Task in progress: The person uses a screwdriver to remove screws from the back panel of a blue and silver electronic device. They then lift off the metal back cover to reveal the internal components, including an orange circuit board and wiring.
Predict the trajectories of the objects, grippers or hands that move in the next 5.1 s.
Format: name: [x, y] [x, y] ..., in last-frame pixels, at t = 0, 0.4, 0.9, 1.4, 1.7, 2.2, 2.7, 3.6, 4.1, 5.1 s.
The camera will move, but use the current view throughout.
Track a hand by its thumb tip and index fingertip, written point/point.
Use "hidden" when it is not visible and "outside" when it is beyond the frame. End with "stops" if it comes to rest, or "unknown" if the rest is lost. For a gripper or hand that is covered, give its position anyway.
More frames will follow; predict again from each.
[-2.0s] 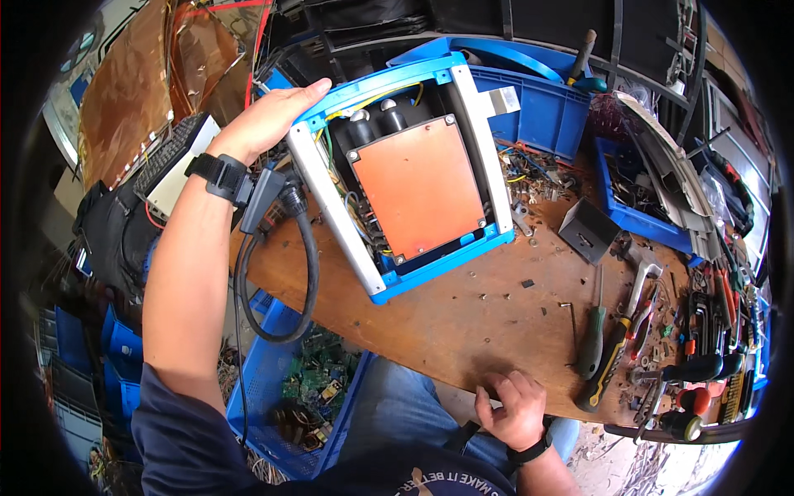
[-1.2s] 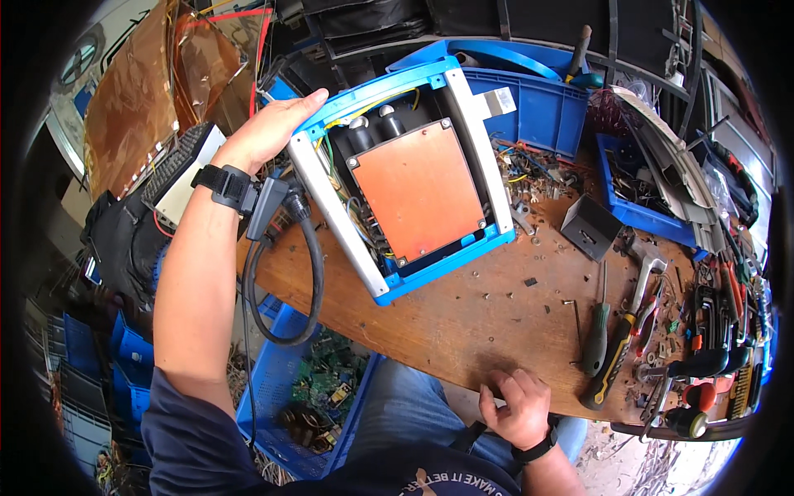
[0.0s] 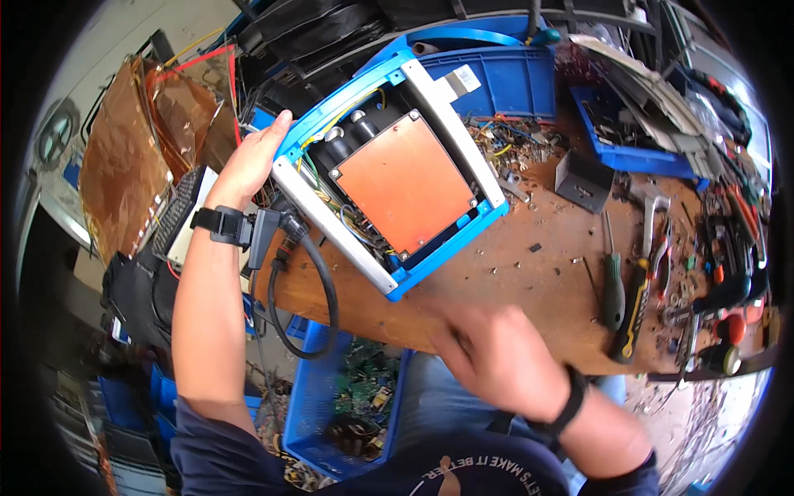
left hand: [288, 112]/[297, 130] [278, 112]/[291, 133] [269, 114]/[288, 134] [268, 116]/[283, 129] [270, 117]/[290, 133] [274, 123]/[291, 135] [282, 120]/[297, 132] [298, 125]/[309, 135] [297, 123]/[309, 137] [295, 117]/[305, 136]
right hand: [443, 335]/[442, 317] [320, 138]/[307, 155] [297, 158]/[296, 165] [301, 144]/[308, 166] [304, 158]/[286, 138] [313, 152]/[299, 151] [315, 157]/[304, 147] [420, 295]/[412, 294] [450, 347]/[448, 337] [504, 388]/[507, 371]

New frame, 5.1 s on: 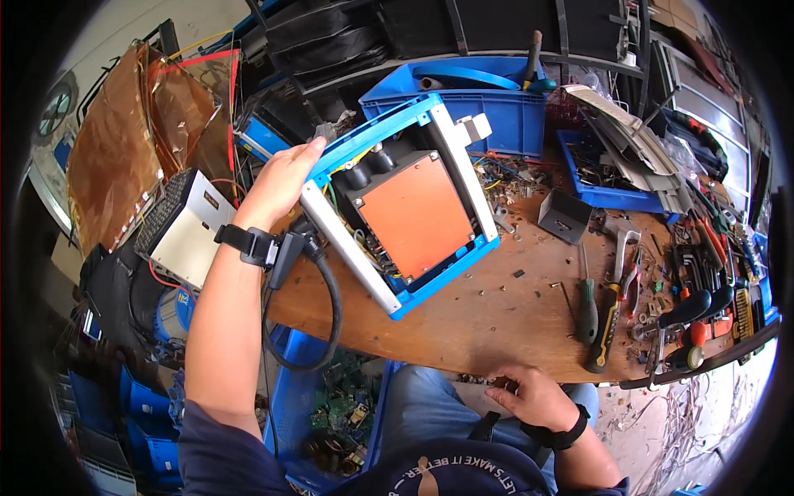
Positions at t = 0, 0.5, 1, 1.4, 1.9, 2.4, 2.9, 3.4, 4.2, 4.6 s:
blue and silver electronic device with orange panel: [401, 207] [398, 205] [406, 210] [408, 213] [413, 214] [412, 224] [420, 216] [414, 223] [418, 220] [423, 222]
left hand: [321, 138]/[323, 156] [316, 149]/[313, 149] [340, 175]/[332, 154] [356, 178]/[336, 152] [355, 176]/[334, 155] [368, 207]/[337, 164] [391, 235]/[349, 178] [378, 227]/[345, 176] [373, 220]/[342, 175] [361, 219]/[341, 168]
right hand: [492, 395]/[494, 381] [505, 390]/[513, 373] [564, 338]/[566, 337] [560, 287]/[560, 292] [564, 291]/[563, 292] [558, 287]/[561, 285] [447, 230]/[426, 211] [399, 224]/[386, 214] [411, 229]/[392, 216] [494, 417]/[485, 395]

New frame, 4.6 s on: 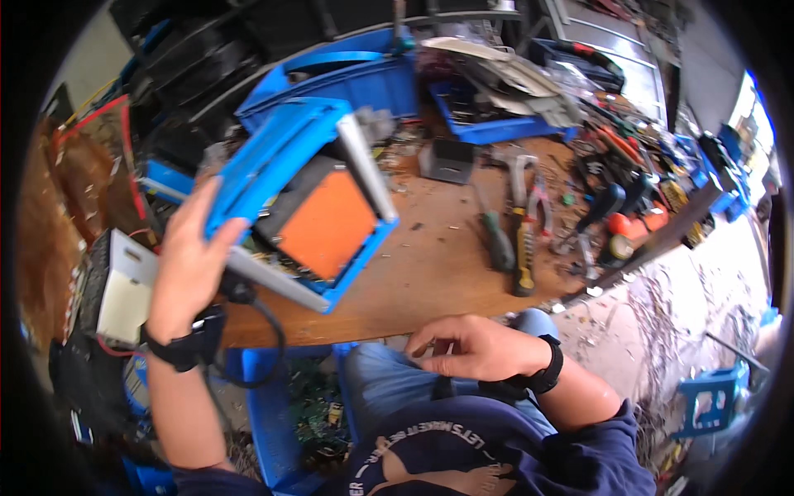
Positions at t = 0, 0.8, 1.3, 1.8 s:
left hand: [239, 221]/[215, 182] [439, 294]/[437, 282] [428, 283]/[426, 275] [438, 295]/[437, 287]
right hand: [428, 366]/[413, 349] [689, 294]/[682, 271] [635, 203]/[631, 201] [606, 199]/[601, 200]

